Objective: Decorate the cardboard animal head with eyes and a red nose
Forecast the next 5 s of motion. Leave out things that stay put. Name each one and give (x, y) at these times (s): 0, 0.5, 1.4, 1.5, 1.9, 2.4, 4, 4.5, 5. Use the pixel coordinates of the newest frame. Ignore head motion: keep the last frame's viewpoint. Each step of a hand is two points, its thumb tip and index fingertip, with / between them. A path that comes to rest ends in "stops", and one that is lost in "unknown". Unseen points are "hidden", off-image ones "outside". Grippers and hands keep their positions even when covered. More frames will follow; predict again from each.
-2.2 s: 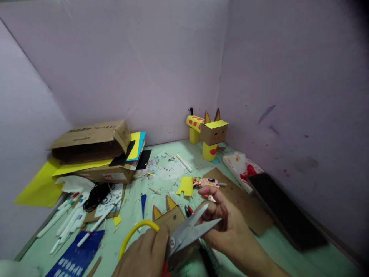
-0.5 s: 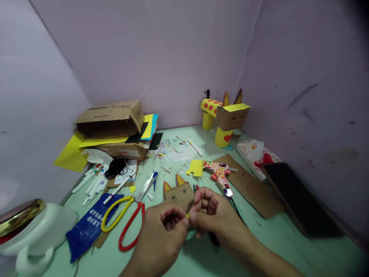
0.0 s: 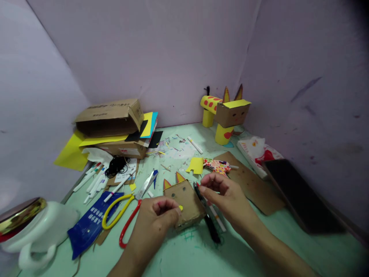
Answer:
scissors with red and yellow handles: (139, 195) (139, 195) (139, 195) (139, 195) (139, 195) (139, 195) hidden hidden (115, 161)
tiny yellow paper circle: (181, 208) (170, 195) (191, 208) (191, 208) (190, 211) (189, 206) (195, 192) (195, 193) (205, 187)
left hand: (181, 210)/(180, 216) (175, 200)/(174, 201) (193, 212)/(193, 213) (191, 212)/(190, 209) (190, 213)/(189, 223) (191, 208)/(191, 219) unknown
right hand: (198, 187)/(201, 186) (196, 190)/(198, 188) (192, 207)/(196, 213) (192, 208)/(196, 214) (190, 212)/(191, 214) (189, 210)/(192, 211) (194, 192)/(198, 195) (194, 195)/(198, 197) (203, 187)/(206, 192)

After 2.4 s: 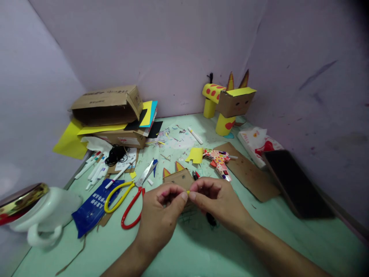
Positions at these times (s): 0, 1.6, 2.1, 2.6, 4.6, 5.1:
scissors with red and yellow handles: (140, 183) hidden hidden (114, 148) hidden hidden
tiny yellow paper circle: (188, 192) (194, 179) (194, 181) (204, 175) hidden hidden
right hand: (188, 195)/(190, 197) (193, 180)/(197, 182) (193, 182)/(197, 184) (202, 174)/(205, 179) (199, 192)/(200, 190) (199, 192)/(201, 191)

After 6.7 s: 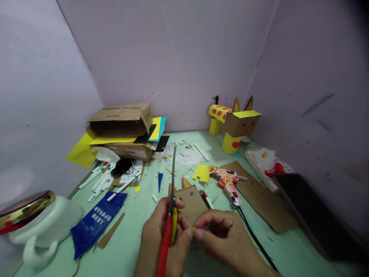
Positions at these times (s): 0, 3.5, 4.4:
scissors with red and yellow handles: (172, 202) (171, 208) (141, 196)
tiny yellow paper circle: (194, 229) (211, 203) (197, 213)
left hand: (192, 226)/(181, 207) (166, 216)/(175, 196) (183, 227)/(177, 186)
right hand: (187, 232)/(192, 234) (208, 203)/(210, 205) (198, 214)/(199, 219)

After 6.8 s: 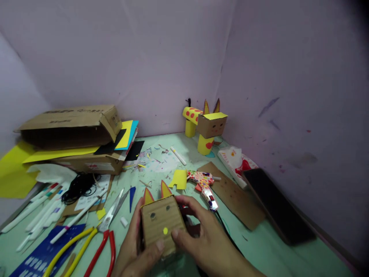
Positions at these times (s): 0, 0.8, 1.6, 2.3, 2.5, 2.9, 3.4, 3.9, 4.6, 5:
tiny yellow paper circle: (165, 231) (166, 226) (171, 231) (171, 234) (171, 233) (168, 234) (170, 235) (156, 231) (152, 228) (153, 227)
cardboard animal head with pointed ears: (163, 225) (164, 221) (164, 226) (164, 226) (164, 226) (163, 226) (164, 225) (153, 227) (151, 223) (152, 222)
white marker with red tip: (195, 245) (195, 245) (195, 245) (195, 245) (195, 245) (195, 245) (195, 245) (195, 245) (194, 236) (200, 235)
right hand: (175, 232)/(170, 201) (177, 226)/(174, 195) (172, 226)/(177, 202) (172, 228)/(178, 202) (172, 227)/(177, 201) (171, 229)/(177, 202) (172, 230)/(179, 203) (195, 197)/(192, 196) (193, 225)/(197, 227) (194, 226)/(199, 229)

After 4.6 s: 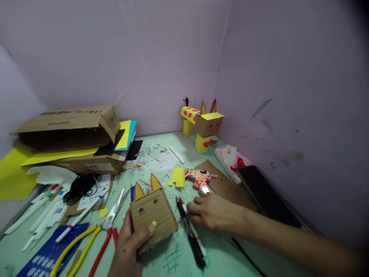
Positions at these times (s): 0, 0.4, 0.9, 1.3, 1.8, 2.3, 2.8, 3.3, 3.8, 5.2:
tiny yellow paper circle: (154, 224) (155, 223) (168, 235) (171, 237) (172, 236) (172, 236) (172, 236) (173, 235) (173, 236) (171, 233)
cardboard animal head with pointed ears: (153, 219) (154, 219) (166, 229) (166, 228) (166, 225) (167, 224) (166, 224) (167, 224) (168, 225) (164, 222)
white marker with red tip: (193, 229) (199, 229) (227, 222) (214, 218) (212, 226) (210, 228) (209, 225) (210, 223) (210, 223) (190, 223)
left hand: (154, 218)/(141, 197) (153, 220)/(141, 199) (165, 232)/(149, 203) (169, 233)/(151, 203) (173, 228)/(151, 203) (172, 231)/(151, 203) (172, 228)/(152, 201) (171, 229)/(152, 202) (171, 233)/(152, 202) (169, 227)/(146, 205)
right hand: (192, 220)/(196, 222) (193, 221)/(198, 223) (212, 216)/(210, 219) (186, 225)/(182, 232) (183, 233)/(179, 237) (182, 236)/(176, 235) (182, 234)/(177, 236) (182, 228)/(180, 241) (181, 228)/(180, 243) (170, 235)/(185, 210)

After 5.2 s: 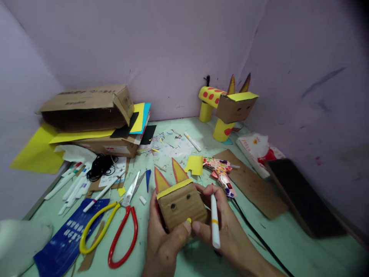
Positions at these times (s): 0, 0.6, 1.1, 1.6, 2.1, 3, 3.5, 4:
tiny yellow paper circle: (189, 220) (190, 224) (197, 235) (194, 235) (187, 234) (186, 229) (187, 224) (187, 225)
cardboard animal head with pointed ears: (182, 209) (184, 212) (188, 223) (186, 224) (183, 229) (182, 228) (179, 225) (179, 226)
white marker with red tip: (214, 215) (217, 216) (216, 213) (208, 208) (197, 203) (288, 219) (252, 276) outside
left hand: (189, 215)/(161, 189) (190, 222)/(163, 188) (177, 218)/(152, 170) (187, 229)/(177, 173) (183, 231)/(195, 192) (179, 232)/(186, 204) (179, 227)/(186, 210) (181, 228)/(187, 211)
right hand: (190, 223)/(205, 199) (190, 229)/(209, 198) (198, 237)/(206, 199) (198, 239)/(197, 198) (191, 236)/(190, 194) (258, 195)/(219, 193) (203, 247)/(201, 256) (196, 244)/(195, 247)

